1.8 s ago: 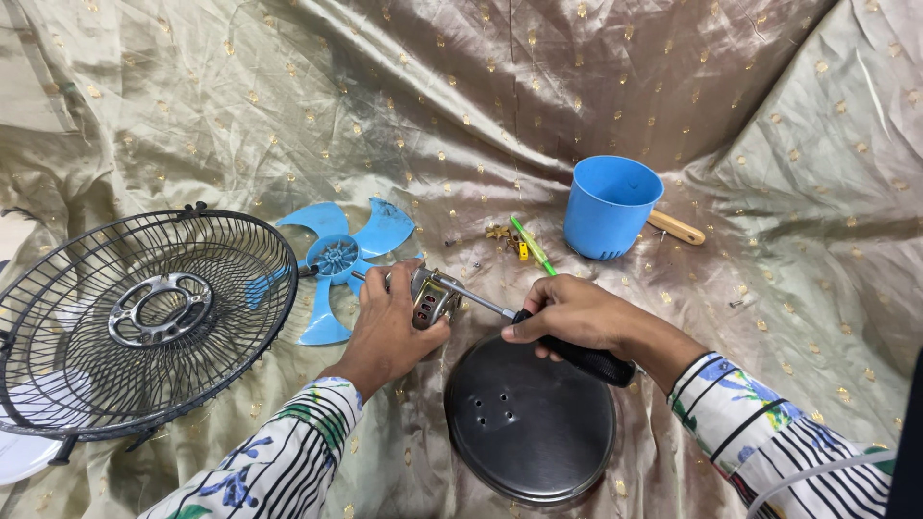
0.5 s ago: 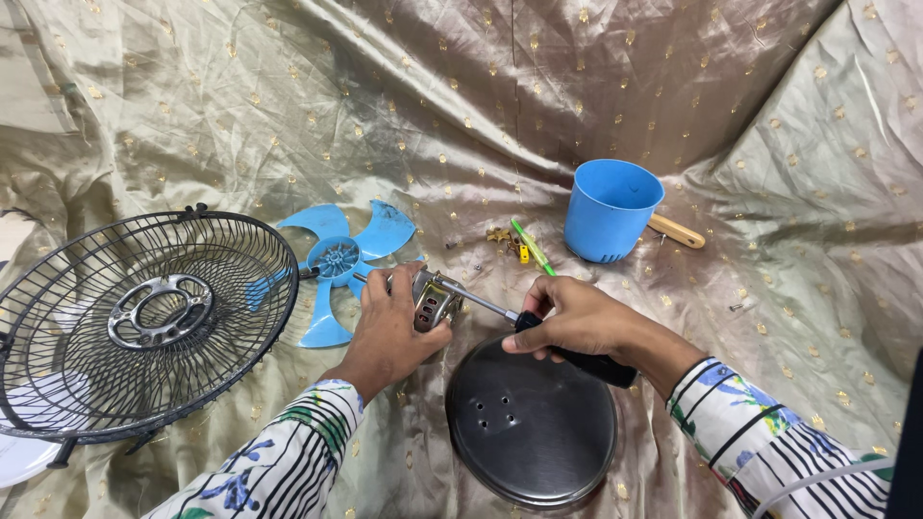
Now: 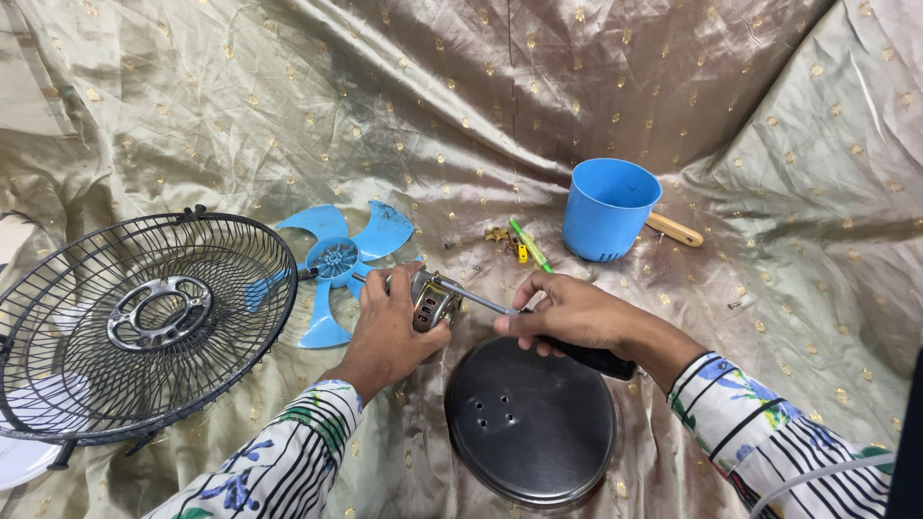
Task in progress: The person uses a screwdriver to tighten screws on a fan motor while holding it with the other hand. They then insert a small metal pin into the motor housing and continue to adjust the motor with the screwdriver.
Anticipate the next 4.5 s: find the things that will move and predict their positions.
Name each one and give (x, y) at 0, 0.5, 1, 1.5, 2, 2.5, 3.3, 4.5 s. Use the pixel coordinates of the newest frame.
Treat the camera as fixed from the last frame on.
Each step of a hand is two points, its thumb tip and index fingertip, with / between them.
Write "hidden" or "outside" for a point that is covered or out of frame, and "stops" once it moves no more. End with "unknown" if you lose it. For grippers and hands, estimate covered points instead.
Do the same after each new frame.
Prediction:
right hand: (505, 327)/(523, 318) (507, 308)/(528, 335) (507, 333)/(538, 317) (508, 321)/(532, 316) (511, 329)/(535, 325) (515, 344)/(532, 303) (507, 339)/(533, 318) (514, 336)/(533, 309)

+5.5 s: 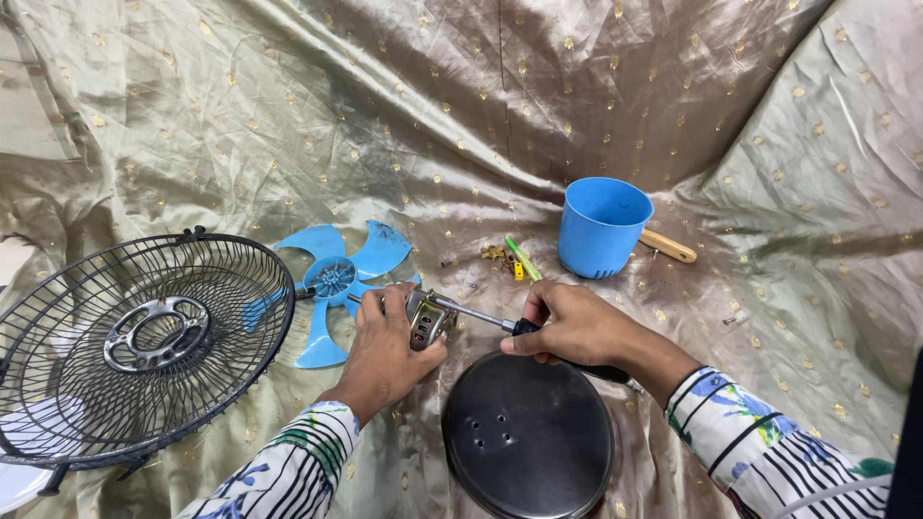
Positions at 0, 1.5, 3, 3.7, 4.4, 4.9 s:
right hand: (505, 347)/(537, 330) (505, 352)/(535, 342) (510, 361)/(538, 338) (509, 354)/(537, 331) (504, 361)/(531, 336) (502, 321)/(530, 353)

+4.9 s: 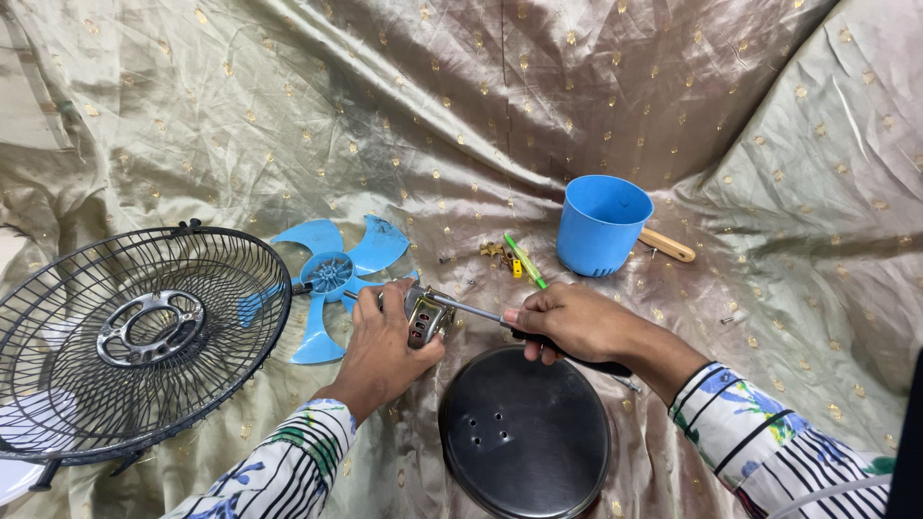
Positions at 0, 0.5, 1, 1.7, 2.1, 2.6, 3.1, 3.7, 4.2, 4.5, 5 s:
metal fan motor: (423, 314) (422, 312) (419, 314) (420, 315) (421, 312) (424, 299) (425, 292) (418, 300) stops
black-handled screwdriver: (534, 332) (527, 339) (527, 315) (527, 318) (528, 327) (535, 325) (540, 323) (556, 316) (575, 322) stops
small metal pin: (627, 383) (627, 383) (627, 383) (627, 383) (627, 383) (627, 383) (627, 383) (627, 383) (627, 383) (627, 383) (667, 344)
left hand: (439, 344)/(403, 279) (439, 342)/(399, 279) (438, 342)/(399, 281) (437, 343)/(399, 282) (443, 340)/(404, 280) (462, 334)/(382, 298) (450, 322)/(389, 287) (449, 332)/(374, 289) (520, 349)/(516, 311) (552, 364)/(548, 323) (549, 377)/(543, 339)
right hand: (504, 316)/(531, 348) (502, 362)/(534, 328) (504, 339)/(535, 328) (497, 337)/(522, 333) (505, 340)/(533, 337) (515, 330)/(533, 337) (530, 353)/(542, 336) (554, 336)/(571, 315) (625, 308)/(617, 299) (669, 337)/(662, 324) (626, 351)/(626, 349)

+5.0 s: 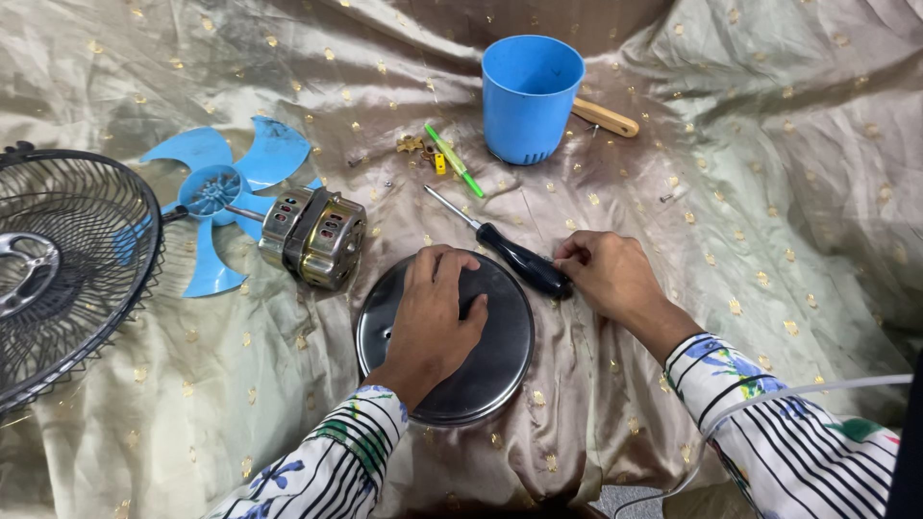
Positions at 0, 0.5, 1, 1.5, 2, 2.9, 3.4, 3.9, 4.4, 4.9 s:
small metal pin: (561, 261) (523, 267) (364, 271) (297, 298) (286, 303) (283, 299) (280, 301) (276, 301) (274, 302) (264, 306)
left hand: (483, 301)/(472, 262) (453, 278)/(441, 258) (429, 247)/(442, 244) (403, 278)/(405, 264) (398, 278)/(397, 272) stops
right hand: (564, 263)/(565, 261) (554, 263)/(551, 258) (442, 264)/(442, 258) (408, 258)/(418, 271) (417, 265)/(419, 271) (419, 264)/(421, 274) (421, 252)/(426, 274) (421, 264)/(415, 287) (419, 260)/(415, 287) (412, 266)/(412, 282)

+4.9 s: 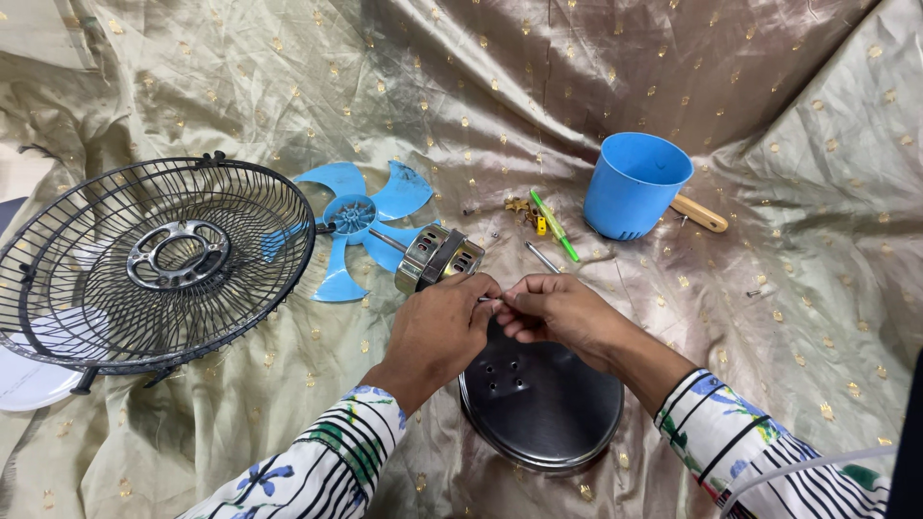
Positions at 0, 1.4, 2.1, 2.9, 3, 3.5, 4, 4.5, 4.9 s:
small metal pin: (492, 298) (492, 302) (485, 301) (486, 301) (484, 301) (484, 303) (480, 303) (481, 304) (473, 308)
left hand: (492, 303)/(492, 295) (486, 304)/(484, 297) (483, 305)/(481, 301) (482, 306)/(479, 296) (482, 307)/(478, 300) (478, 307)/(474, 300) (476, 308)/(474, 299) (473, 310)/(470, 302) (463, 312)/(462, 302)
right hand: (506, 293)/(501, 308) (502, 310)/(503, 298) (496, 298)/(498, 317) (499, 294)/(501, 320) (491, 296)/(495, 321) (494, 297)/(494, 323) (493, 302)/(492, 316) (493, 299)/(490, 319) (482, 317)/(487, 303)

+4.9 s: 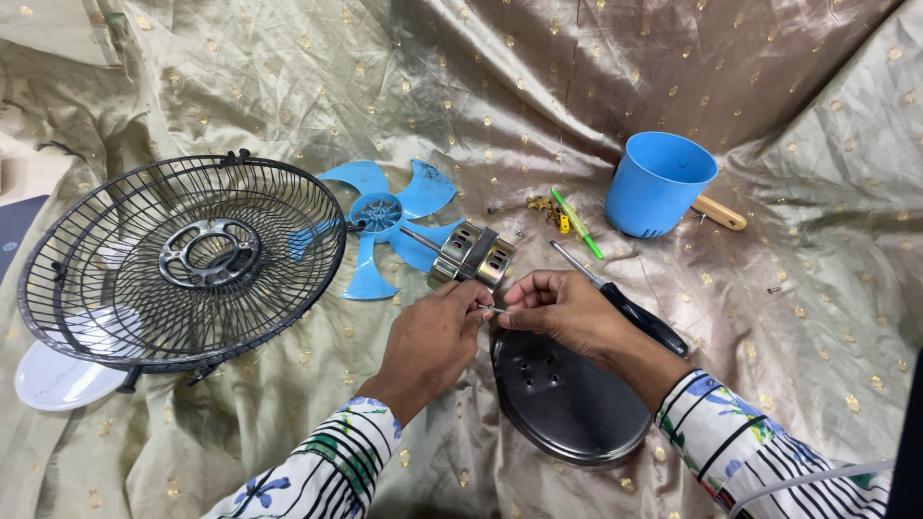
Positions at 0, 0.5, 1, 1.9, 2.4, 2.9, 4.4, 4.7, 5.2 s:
right hand: (502, 320)/(507, 305) (516, 301)/(501, 320) (507, 308)/(503, 314) (505, 300)/(496, 311) (505, 297)/(498, 314) (504, 299)/(499, 315) (506, 318)/(512, 312) (509, 306)/(500, 320) (510, 303)/(502, 320)

